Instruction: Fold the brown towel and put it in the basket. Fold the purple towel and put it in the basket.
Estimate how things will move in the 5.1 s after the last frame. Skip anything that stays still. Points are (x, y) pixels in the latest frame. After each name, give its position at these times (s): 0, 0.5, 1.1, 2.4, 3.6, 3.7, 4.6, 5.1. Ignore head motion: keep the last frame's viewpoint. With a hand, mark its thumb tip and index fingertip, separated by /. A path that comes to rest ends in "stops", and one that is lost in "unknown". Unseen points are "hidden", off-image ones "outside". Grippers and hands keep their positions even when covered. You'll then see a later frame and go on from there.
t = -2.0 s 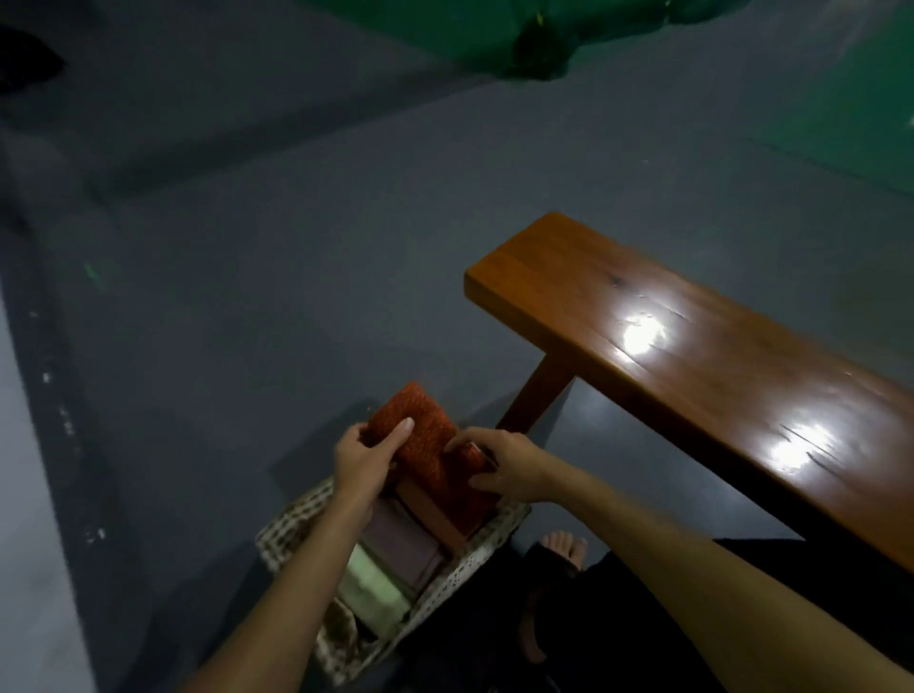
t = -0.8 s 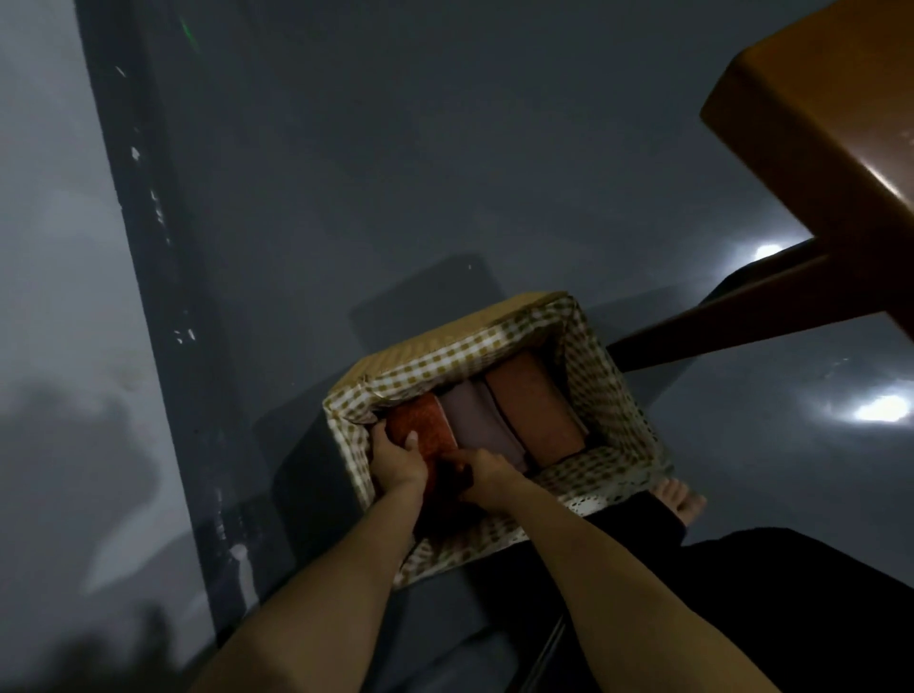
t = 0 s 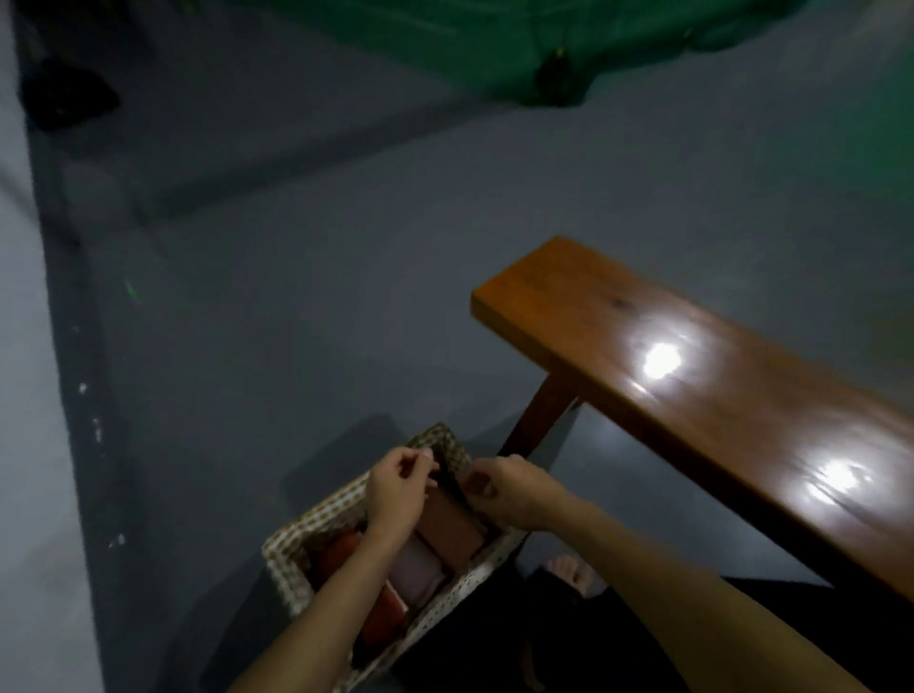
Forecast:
left hand: (424, 453)/(429, 465) (863, 388)/(859, 411) outside outside (913, 441)/(880, 397) (890, 463)/(879, 406) (909, 454)/(902, 437) (908, 440)/outside
right hand: (472, 496)/(465, 486) (875, 474)/(856, 467) outside outside outside outside outside outside

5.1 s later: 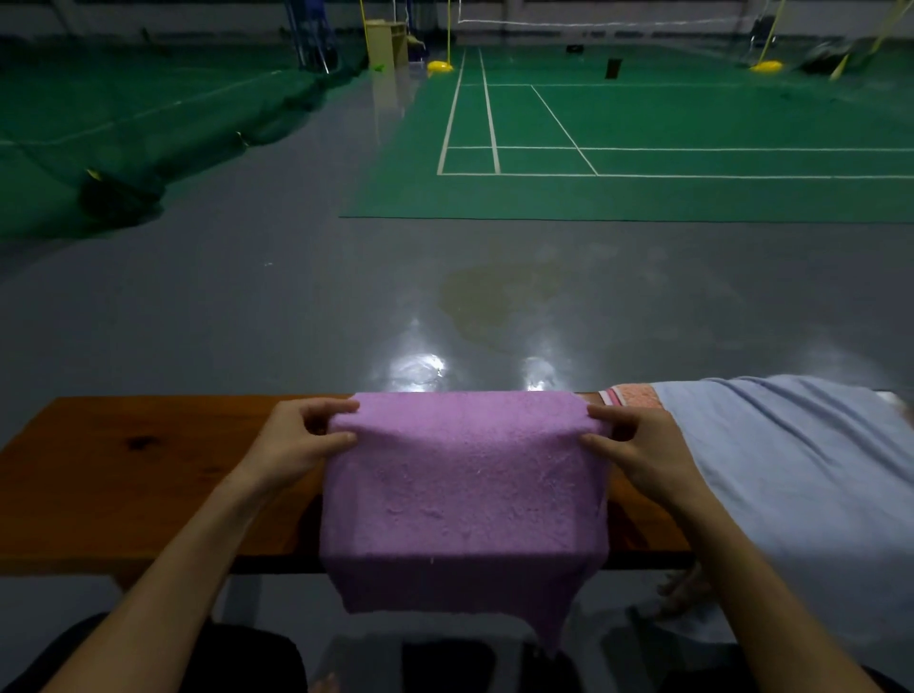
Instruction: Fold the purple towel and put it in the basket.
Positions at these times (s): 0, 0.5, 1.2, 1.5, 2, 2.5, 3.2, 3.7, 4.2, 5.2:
purple towel: (466, 500) (464, 481) (474, 483) (477, 545) (473, 478) (461, 479) (460, 491) (460, 491) (450, 487) (443, 490)
left hand: (355, 438)/(358, 404) (342, 367)/(342, 361) (319, 353)/(323, 373) (315, 375)/(321, 388) (349, 362)/(342, 368) (353, 360)/(348, 365) (412, 448)/(404, 429) (421, 485)/(402, 436) (417, 473)/(395, 422) (525, 461)/(529, 453)
right hand: (582, 434)/(590, 402) (607, 385)/(606, 382) (633, 372)/(628, 387) (646, 385)/(630, 396) (583, 367)/(598, 377) (565, 370)/(562, 369) (560, 481)/(583, 485) (563, 462)/(582, 452) (490, 476)/(512, 430) (545, 467)/(558, 456)

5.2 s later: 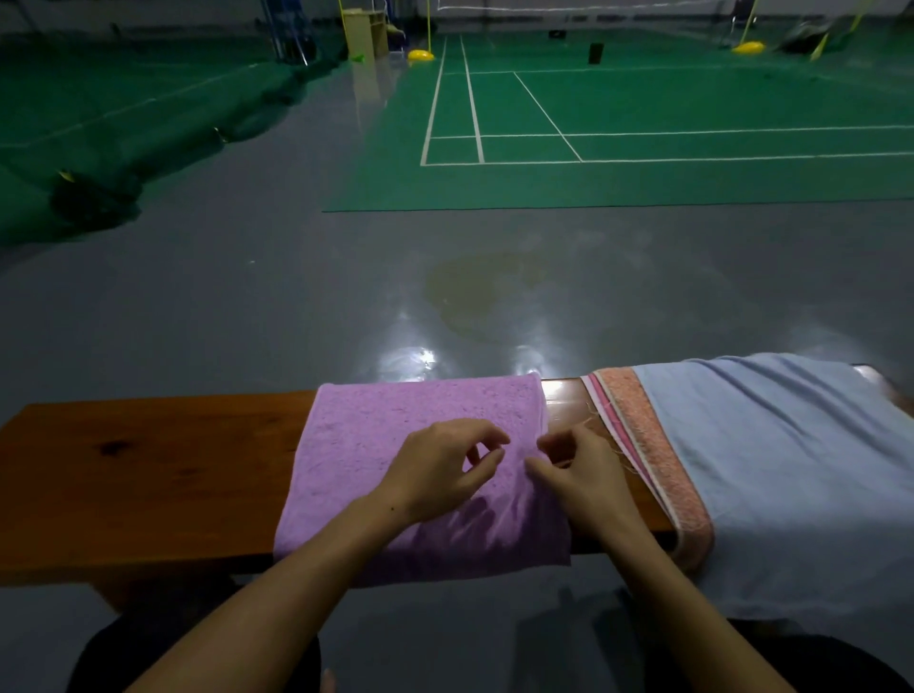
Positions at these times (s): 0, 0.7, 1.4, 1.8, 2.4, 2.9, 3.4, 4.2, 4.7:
purple towel: (421, 481) (422, 483) (398, 486) (391, 486) (375, 479) (395, 477) (415, 437) (426, 437) (448, 463)
left hand: (503, 449)/(507, 441) (511, 455)/(507, 446) (434, 414)/(432, 411) (405, 404)/(402, 401) (385, 392)/(378, 392) (380, 391)/(365, 387) (375, 326)/(357, 286) (331, 319)/(326, 331) (387, 367)/(380, 369)
right hand: (524, 454)/(537, 442) (513, 472)/(524, 430) (491, 491)/(489, 483) (477, 436)/(471, 425) (443, 418)/(439, 406) (481, 397)/(474, 382) (490, 342)/(496, 306) (520, 316)/(520, 277) (491, 364)/(510, 346)

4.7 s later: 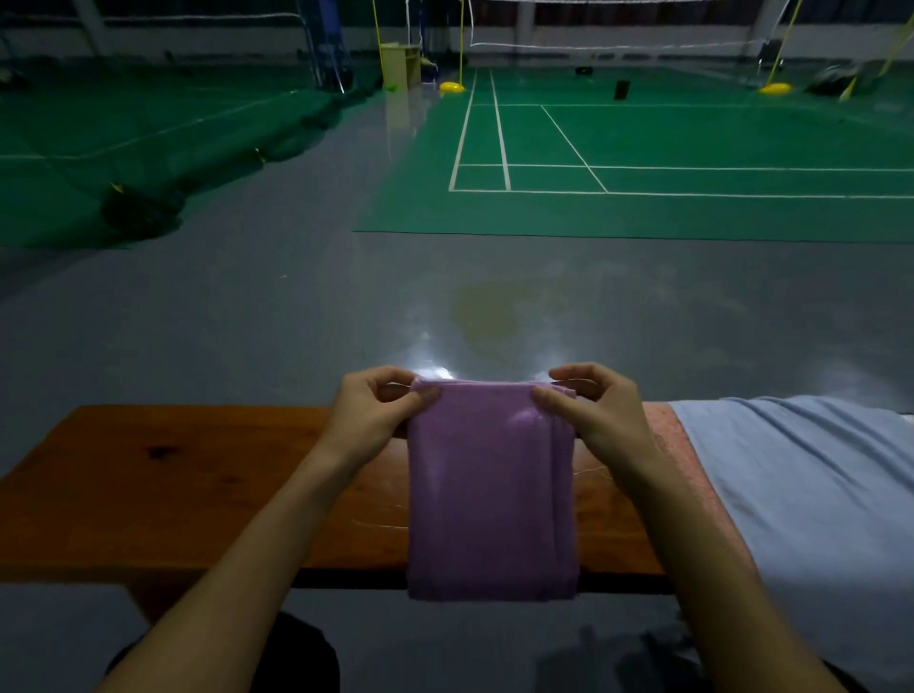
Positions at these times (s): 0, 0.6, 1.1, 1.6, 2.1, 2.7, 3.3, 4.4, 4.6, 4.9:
purple towel: (491, 490) (489, 506) (490, 512) (489, 509) (479, 491) (483, 489) (482, 482) (486, 466) (490, 491) (492, 503)
left hand: (435, 390)/(427, 392) (446, 375)/(432, 387) (443, 413)/(444, 407) (479, 522)/(475, 498) (482, 506)/(467, 452) (463, 525)/(455, 452) (445, 534)/(446, 484) (440, 488)/(441, 485) (436, 491)/(441, 481) (440, 528)/(450, 468)
right hand: (537, 393)/(554, 376) (535, 395)/(530, 383) (517, 415)/(521, 398) (497, 521)/(497, 492) (483, 495)/(484, 446) (519, 522)/(524, 487) (517, 532)/(521, 497) (536, 498)/(543, 501) (539, 505)/(543, 507) (533, 482)/(526, 479)

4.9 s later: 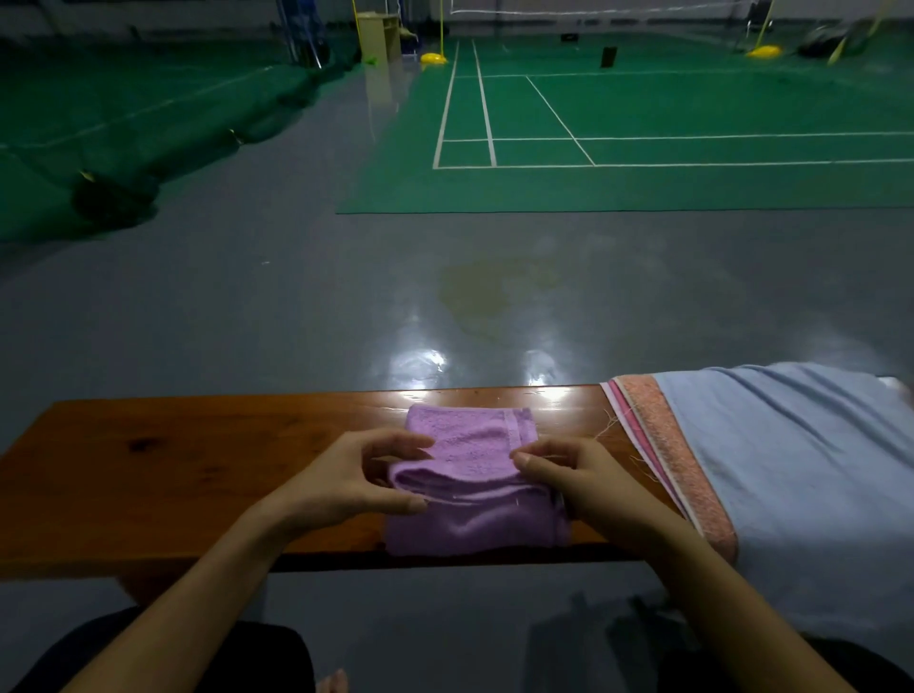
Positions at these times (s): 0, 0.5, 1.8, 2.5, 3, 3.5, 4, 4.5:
purple towel: (474, 480) (476, 479) (470, 458) (468, 458) (473, 457) (470, 453) (470, 442) (470, 467)
left hand: (422, 508)/(432, 448) (424, 437)/(430, 432) (419, 400)/(410, 396) (462, 446)/(434, 395) (430, 476)/(436, 445) (414, 514)/(429, 466) (411, 472)/(420, 452) (414, 448)/(408, 456)
right hand: (514, 458)/(508, 455) (523, 460)/(515, 436) (514, 402)/(523, 391) (481, 448)/(495, 409) (525, 461)/(515, 443) (512, 513)/(509, 464) (523, 476)/(517, 452) (530, 452)/(535, 462)

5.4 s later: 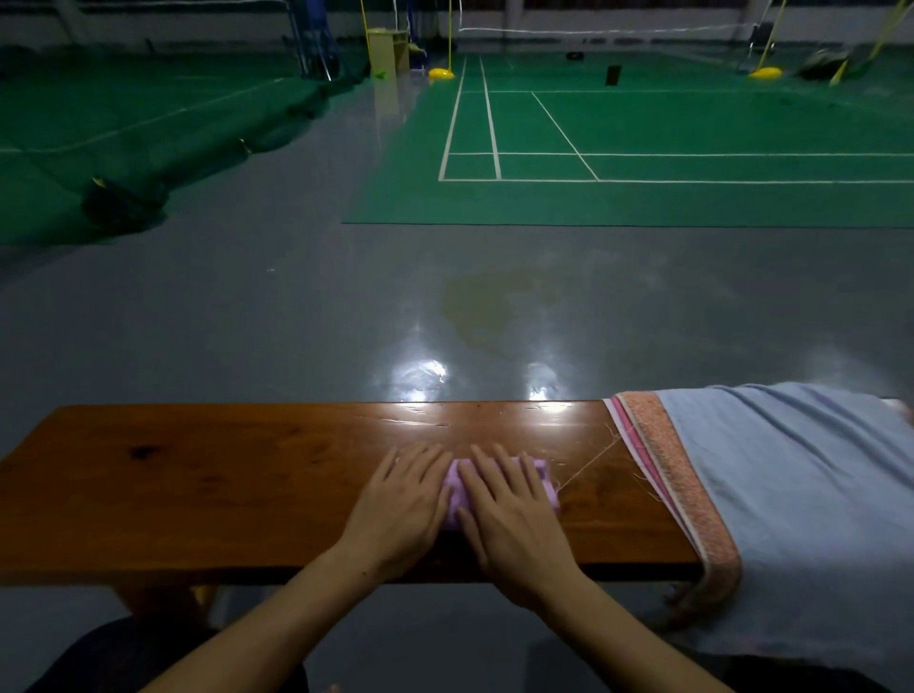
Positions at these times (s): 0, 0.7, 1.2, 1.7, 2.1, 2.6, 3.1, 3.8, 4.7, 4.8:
purple towel: (468, 492) (457, 501) (428, 509) (420, 463) (394, 446) (236, 434) outside outside outside outside
left hand: (444, 488)/(446, 465) (431, 457)/(407, 431) (446, 454)/(423, 450) (413, 411)/(391, 401) (381, 385)/(348, 377) (187, 372)/(147, 369) outside outside outside outside
right hand: (461, 503)/(466, 464) (476, 481)/(495, 482) (432, 492)/(459, 492) (410, 481)/(443, 416) (398, 477)/(415, 402) (251, 478)/(236, 424) outside outside outside outside

